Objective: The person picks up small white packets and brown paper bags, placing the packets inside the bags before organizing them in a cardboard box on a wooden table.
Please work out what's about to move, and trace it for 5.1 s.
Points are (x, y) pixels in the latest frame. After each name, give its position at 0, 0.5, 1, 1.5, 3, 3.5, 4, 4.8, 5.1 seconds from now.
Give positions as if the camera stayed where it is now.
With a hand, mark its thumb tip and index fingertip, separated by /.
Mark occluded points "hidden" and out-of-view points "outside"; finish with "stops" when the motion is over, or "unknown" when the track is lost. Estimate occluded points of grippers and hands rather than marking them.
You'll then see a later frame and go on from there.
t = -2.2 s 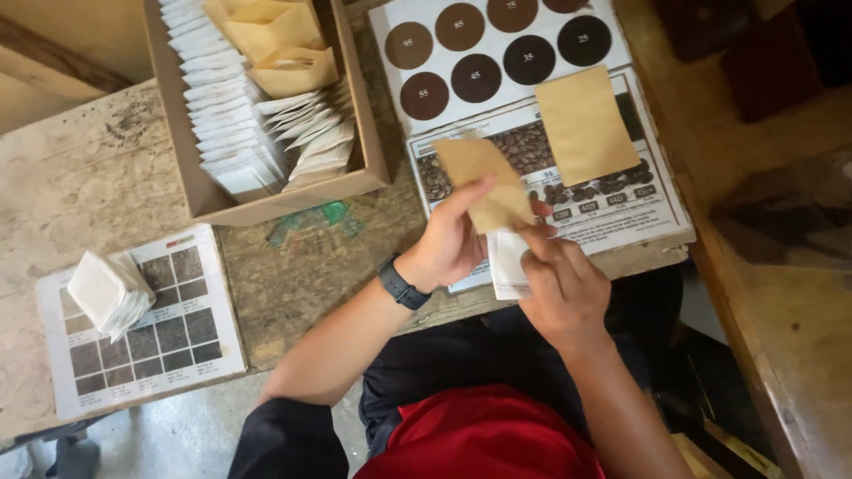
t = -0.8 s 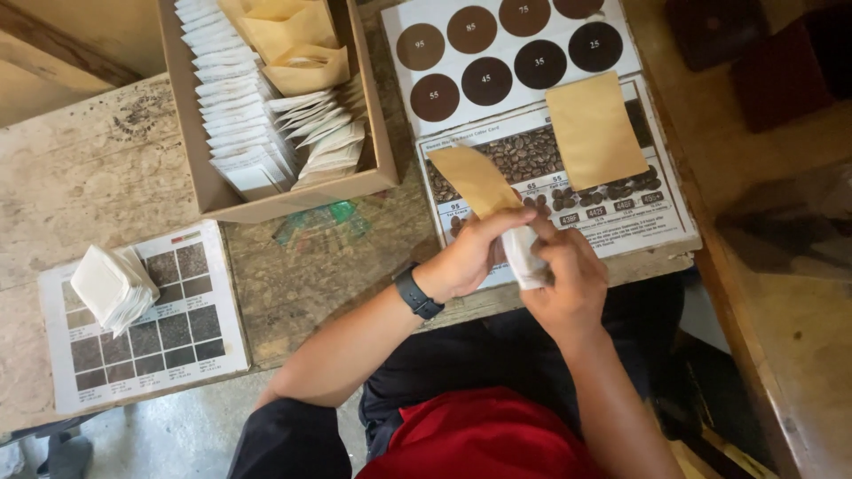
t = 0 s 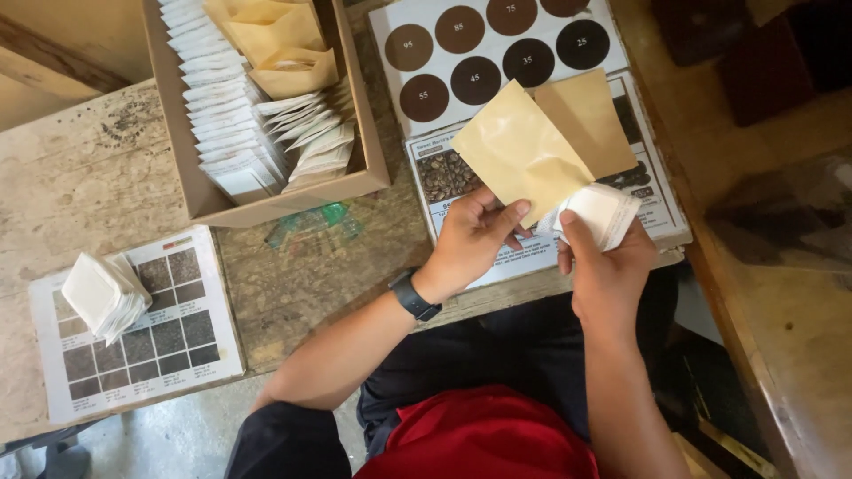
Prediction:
brown paper pouch: (522, 154) (525, 159) (522, 162) (520, 169) (497, 164) stops
small white filter packet: (596, 217) (600, 220) (597, 220) (595, 222) (572, 228) (608, 226) (551, 212) (547, 212) (541, 216)
left hand: (525, 205)/(527, 198) (530, 214)/(530, 209) (529, 208)/(530, 204) (532, 222)/(532, 216) (524, 200)/(521, 194) (491, 190)/(455, 174) (534, 238)/(529, 223) (539, 247)/(531, 225) (536, 249)/(530, 227)
right hand: (567, 212)/(575, 217) (567, 215)/(581, 213) (565, 217)/(578, 215) (565, 218)/(579, 218) (562, 219)/(562, 239) (601, 217)/(616, 242) (546, 242)/(568, 227) (550, 248)/(555, 240) (548, 247)/(551, 242)

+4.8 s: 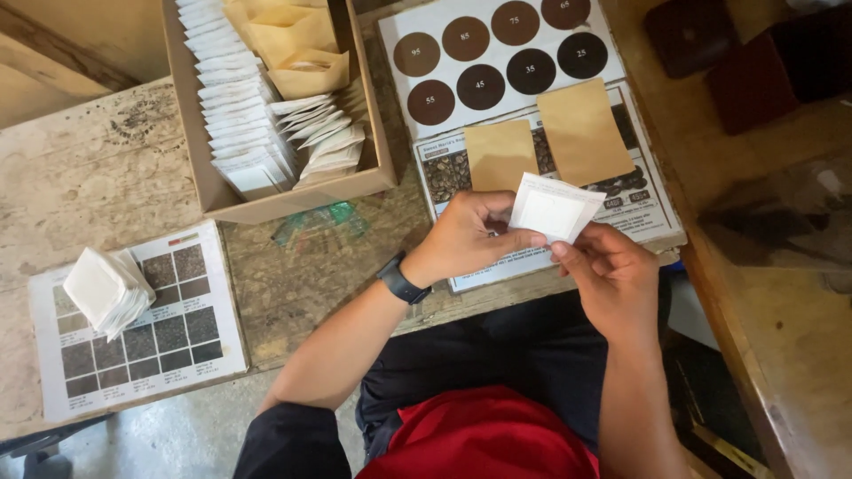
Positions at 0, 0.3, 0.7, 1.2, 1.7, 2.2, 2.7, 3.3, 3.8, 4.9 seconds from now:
small white filter packet: (554, 209) (548, 213) (546, 213) (556, 213) (565, 217) (563, 208) (563, 218) (560, 231) (553, 226) (543, 234)
left hand: (548, 241)/(540, 221) (545, 243)/(539, 223) (545, 241)/(534, 222) (536, 235)/(526, 227) (540, 240)/(530, 235) (539, 239)/(528, 234) (544, 240)/(540, 223) (545, 251)/(539, 223) (536, 235)/(531, 225) (535, 245)/(539, 227)

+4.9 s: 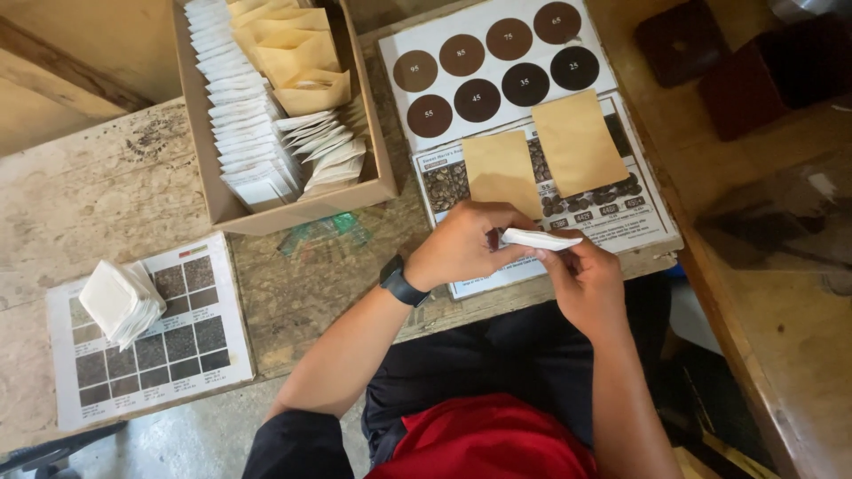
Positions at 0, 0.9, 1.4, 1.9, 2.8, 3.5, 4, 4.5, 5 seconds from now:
brown paper pouch: (502, 177) (502, 177) (502, 177) (500, 176) (485, 162) (497, 179) (503, 192) (504, 198) (500, 198)
small white filter packet: (541, 239) (542, 262) (574, 273) (562, 274) (571, 262) (565, 258) (565, 255) (567, 251) (571, 247)
left hand: (532, 250)/(536, 232) (538, 271)/(531, 260) (522, 242)/(526, 222) (505, 222)/(504, 215) (498, 204)/(500, 207) (514, 217)/(515, 224) (522, 228)/(534, 223) (527, 231)/(537, 227) (527, 229)/(534, 230)
right hand: (541, 247)/(542, 240) (556, 260)/(560, 258) (589, 263)/(599, 275) (573, 267)/(584, 277) (587, 263)/(571, 255) (565, 259)/(568, 241) (564, 256)/(567, 234) (561, 248)/(567, 228) (565, 243)/(576, 228)

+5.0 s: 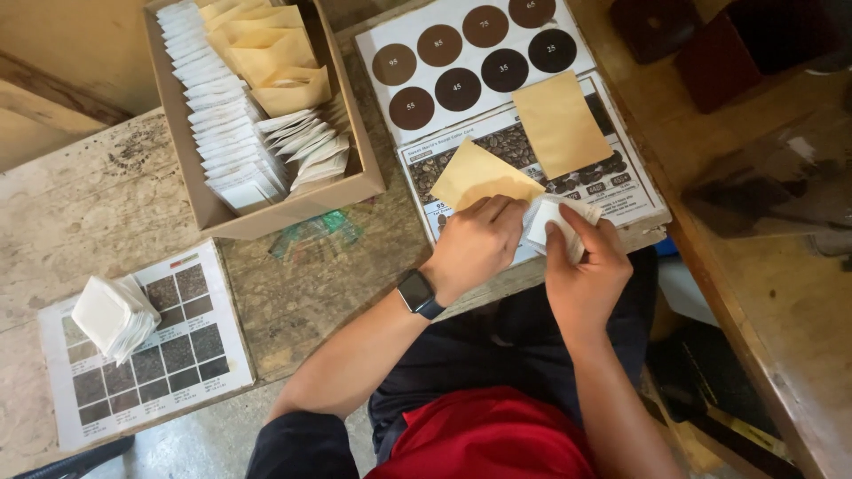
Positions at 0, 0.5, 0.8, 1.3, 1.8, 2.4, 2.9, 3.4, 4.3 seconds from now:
brown paper pouch: (486, 185) (490, 183) (494, 186) (510, 178) (479, 183) (475, 183) stops
small white filter packet: (559, 228) (560, 230) (565, 231) (573, 232) (506, 253) stops
left hand: (514, 213)/(522, 214) (515, 214)/(523, 215) (521, 221)/(527, 222) (521, 196)/(525, 221) (490, 185)/(532, 182) (499, 195)/(533, 184) (496, 201)/(520, 160) stops
right hand: (553, 225)/(563, 208) (535, 223)/(562, 206) (534, 216)/(553, 214) (559, 216)/(567, 215) (510, 242)/(500, 231) (516, 237)/(502, 229) (525, 235)/(512, 237) stops

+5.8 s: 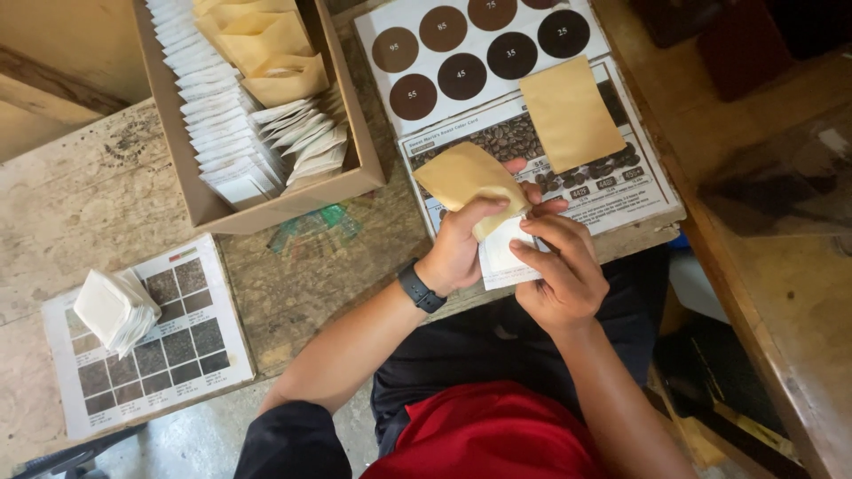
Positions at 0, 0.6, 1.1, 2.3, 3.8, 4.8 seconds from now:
brown paper pouch: (471, 185) (469, 182) (466, 183) (467, 180) (502, 166) (497, 166)
small white filter packet: (509, 253) (508, 251) (507, 252) (510, 252) (585, 213) (582, 220)
left hand: (507, 204)/(528, 157) (504, 200)/(525, 157) (503, 200)/(527, 156) (496, 197)/(523, 152) (540, 200)/(528, 173) (539, 207)/(524, 171)
right hand: (523, 237)/(510, 245) (522, 234)/(513, 244) (522, 235)/(511, 243) (524, 235)/(512, 244) (553, 214)/(573, 210) (555, 206)/(560, 220)

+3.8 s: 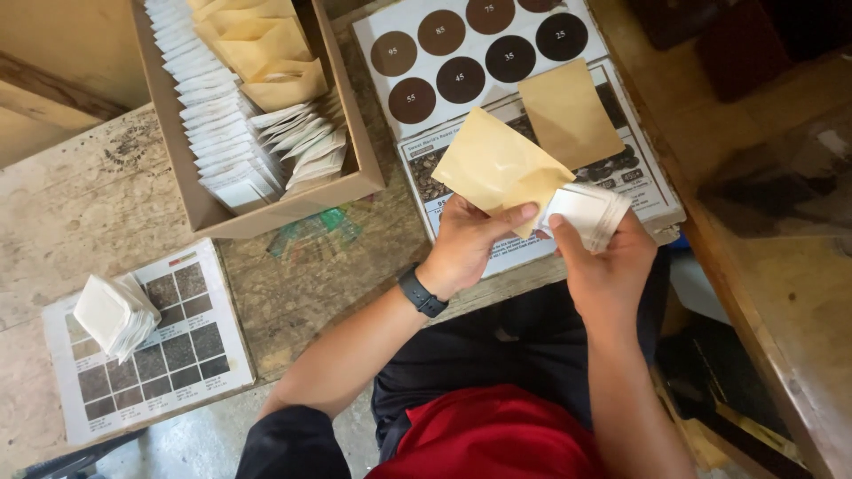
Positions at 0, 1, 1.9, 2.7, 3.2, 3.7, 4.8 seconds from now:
brown paper pouch: (501, 169) (496, 169) (511, 183) (518, 187) (512, 186) (535, 177) (491, 197)
small white filter packet: (584, 216) (581, 222) (595, 222) (599, 220) (595, 220) (613, 228) (526, 253)
left hand: (539, 203)/(527, 176) (538, 210)/(523, 174) (552, 239)/(546, 205) (551, 241)/(549, 220) (547, 243)/(548, 223) (555, 260)/(551, 260) (511, 207)/(543, 167)
right hand: (552, 216)/(572, 213) (554, 209)/(560, 223) (558, 215)/(578, 219) (567, 213)/(588, 209) (559, 218)/(573, 225) (583, 224)/(604, 218) (536, 233)/(524, 229)

